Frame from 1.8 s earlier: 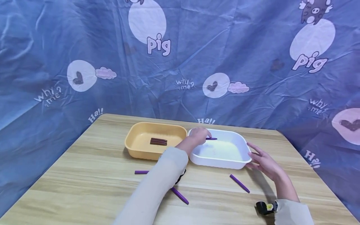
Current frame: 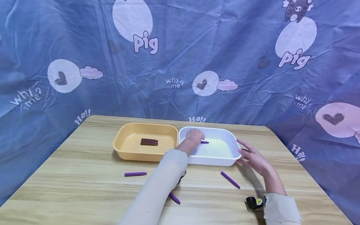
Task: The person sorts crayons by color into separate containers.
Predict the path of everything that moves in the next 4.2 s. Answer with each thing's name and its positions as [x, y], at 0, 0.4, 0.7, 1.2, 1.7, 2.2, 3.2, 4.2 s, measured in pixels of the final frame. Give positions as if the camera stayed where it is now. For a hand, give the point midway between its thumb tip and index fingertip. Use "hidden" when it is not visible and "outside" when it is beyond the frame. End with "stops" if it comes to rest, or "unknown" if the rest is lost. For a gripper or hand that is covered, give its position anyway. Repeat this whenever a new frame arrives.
purple crayon: [136, 174] [136, 174] [136, 174] [136, 174] [136, 174] [136, 178] [146, 175] [163, 158]
left hand: [207, 140] [205, 137] [190, 137] [151, 159] [137, 174] [135, 176] [145, 174] [164, 156]

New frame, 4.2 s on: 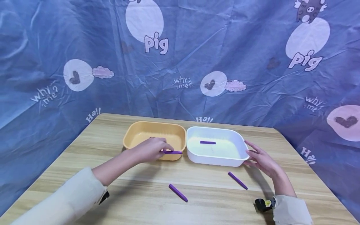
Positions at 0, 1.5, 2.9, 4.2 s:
purple crayon: [172, 153] [198, 138] [207, 142] [208, 145]
left hand: [171, 154] [197, 137] [207, 143] [200, 145]

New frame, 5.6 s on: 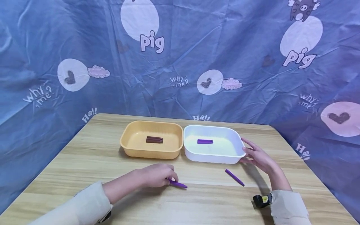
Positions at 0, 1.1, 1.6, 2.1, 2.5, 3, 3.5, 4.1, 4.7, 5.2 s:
purple crayon: [177, 184] [186, 155] [190, 149] [196, 142] [202, 138] [208, 137] [209, 142] [207, 144] stops
left hand: [176, 185] [187, 157] [190, 151] [195, 143] [202, 138] [208, 137] [209, 141] [208, 144] [209, 144] [215, 144]

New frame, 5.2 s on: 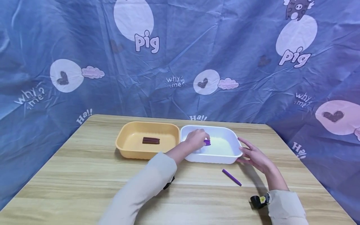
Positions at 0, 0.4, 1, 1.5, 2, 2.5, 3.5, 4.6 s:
purple crayon: [232, 177] [232, 177] [232, 177] [229, 175] [232, 173] [226, 161] [207, 139] [203, 146]
left hand: [211, 143] [226, 158] [232, 178] [231, 177] [233, 173] [228, 160] [207, 139] [207, 145]

